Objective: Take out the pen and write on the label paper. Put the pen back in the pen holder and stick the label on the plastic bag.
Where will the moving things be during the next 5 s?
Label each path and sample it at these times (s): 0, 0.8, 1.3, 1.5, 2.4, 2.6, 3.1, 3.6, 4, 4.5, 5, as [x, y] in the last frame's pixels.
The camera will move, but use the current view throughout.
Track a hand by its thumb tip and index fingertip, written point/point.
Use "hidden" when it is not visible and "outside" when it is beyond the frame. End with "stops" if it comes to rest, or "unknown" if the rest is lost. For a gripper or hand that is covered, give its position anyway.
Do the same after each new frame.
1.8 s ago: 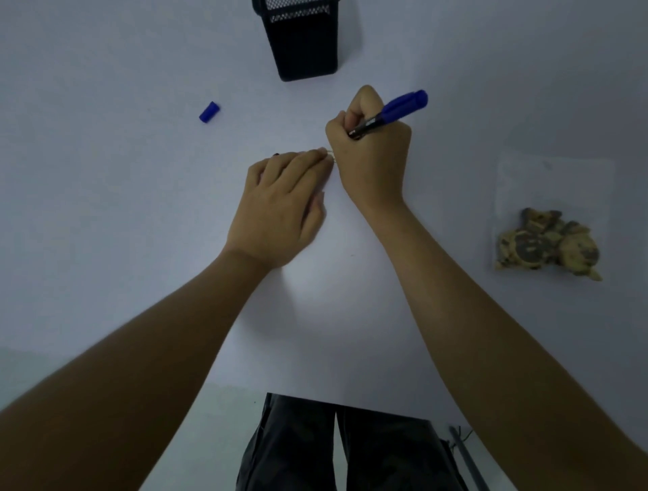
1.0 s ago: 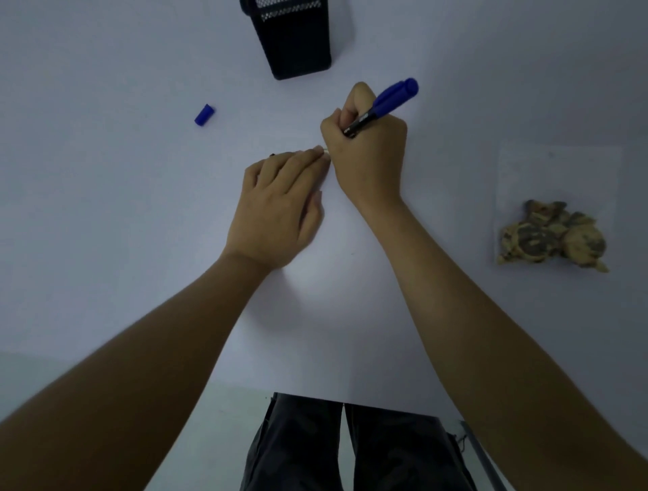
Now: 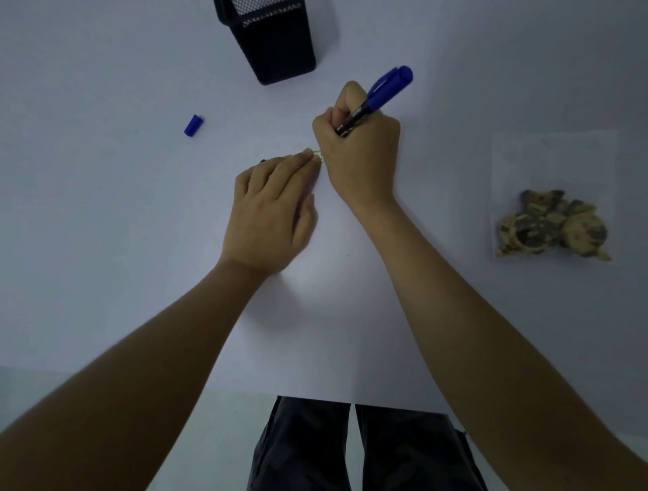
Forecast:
blue marker pen: [376, 100] [384, 102] [373, 99] [377, 99] [387, 98] [412, 106] [426, 114] [427, 93] [435, 88] outside hidden
small blue pen cap: [193, 126] [193, 126] [193, 126] [193, 126] [193, 126] [193, 126] [193, 126] [193, 126] [196, 124] outside hidden
left hand: [307, 193]/[310, 157] [308, 193]/[312, 158] [308, 192]/[311, 157] [309, 192]/[312, 157] [308, 193]/[311, 157] [309, 193]/[310, 158] [309, 195]/[313, 163] [313, 198]/[314, 160] [198, 128]/[164, 92] [136, 4]/outside unknown
right hand: [326, 109]/[336, 126] [334, 113]/[342, 123] [323, 117]/[334, 132] [326, 118]/[336, 132] [340, 106]/[350, 121] [351, 93]/[358, 113] [364, 84]/[363, 112] [367, 75]/[358, 104] [353, 80]/[359, 116] outside unknown

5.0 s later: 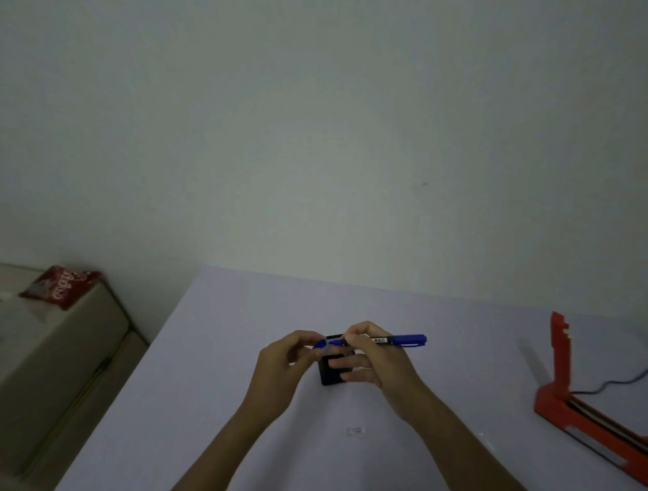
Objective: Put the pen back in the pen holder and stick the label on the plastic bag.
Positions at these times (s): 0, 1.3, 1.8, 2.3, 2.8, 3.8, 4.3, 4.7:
blue marker pen: [377, 341] [377, 349] [355, 355] [345, 358] stops
small white label: [355, 431] [355, 431] [355, 431] [355, 431] [355, 431] [353, 437] [353, 409] [354, 401]
left hand: [318, 352]/[324, 342] [347, 357]/[348, 344] [317, 384]/[312, 382] [327, 394]/[330, 395] [341, 420]/[344, 429] [345, 426]/[345, 422] [348, 411]/[353, 415] [351, 400]/[357, 404]
right hand: [346, 336]/[343, 341] [351, 356]/[354, 352] [349, 354]/[345, 355] [357, 353]/[359, 353] [367, 424]/[370, 428] [362, 436]/[362, 442] [363, 412]/[360, 415] [363, 403]/[360, 406]

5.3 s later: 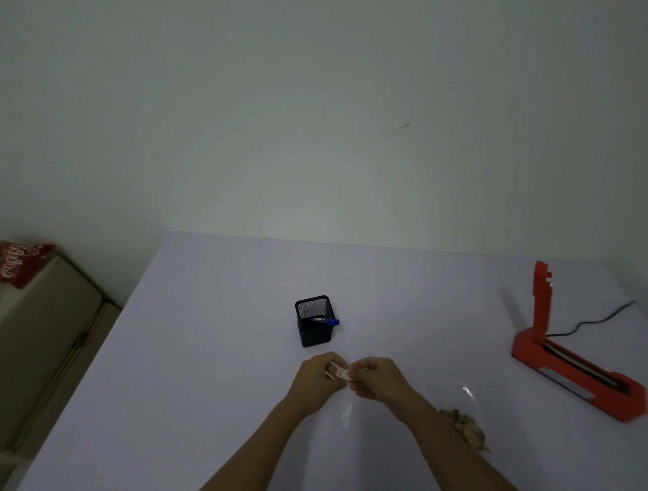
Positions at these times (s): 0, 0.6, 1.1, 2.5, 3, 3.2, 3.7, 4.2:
small white label: [342, 374] [371, 400] [392, 401] [455, 398] stops
white label backing strip: hidden [347, 392] [354, 399] [349, 411] stops
left hand: [343, 382]/[347, 373] [361, 395]/[365, 396] [371, 398]/[373, 401] [447, 397]/[451, 398] [443, 400]/[442, 401] [444, 399]/[431, 388] [438, 400]/[435, 393] [432, 399]/[436, 395]
right hand: [353, 375]/[349, 373] [375, 399]/[376, 401] [405, 403]/[402, 404] [461, 398]/[462, 395] [459, 402]/[459, 401] [459, 401]/[464, 396] [460, 401]/[468, 397] [467, 406]/[467, 398]

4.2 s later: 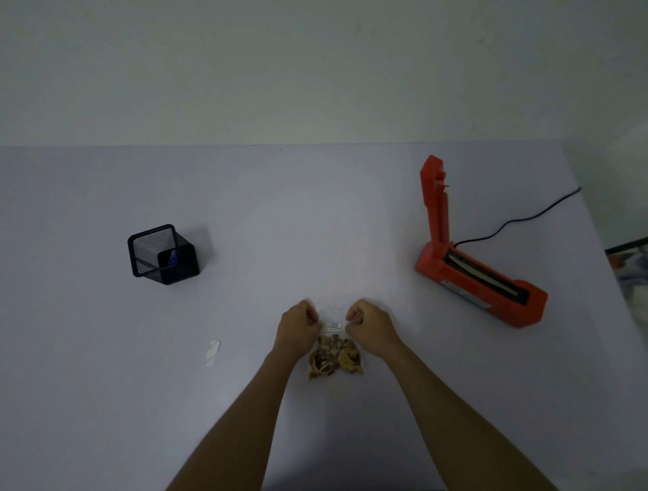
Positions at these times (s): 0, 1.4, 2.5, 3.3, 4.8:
small white label: [333, 327] [334, 327] [329, 328] [302, 242] [298, 218]
clear plastic bag of dried slices: [335, 347] [335, 347] [335, 347] [309, 254] [303, 230]
left hand: [313, 325]/[315, 322] [323, 329]/[316, 325] [323, 366]/[315, 343] [302, 284]/[285, 257] [400, 281]/[363, 229]
right hand: [350, 328]/[350, 321] [342, 326]/[350, 322] [362, 344]/[364, 324] [316, 276]/[327, 255] [529, 333]/[552, 309]

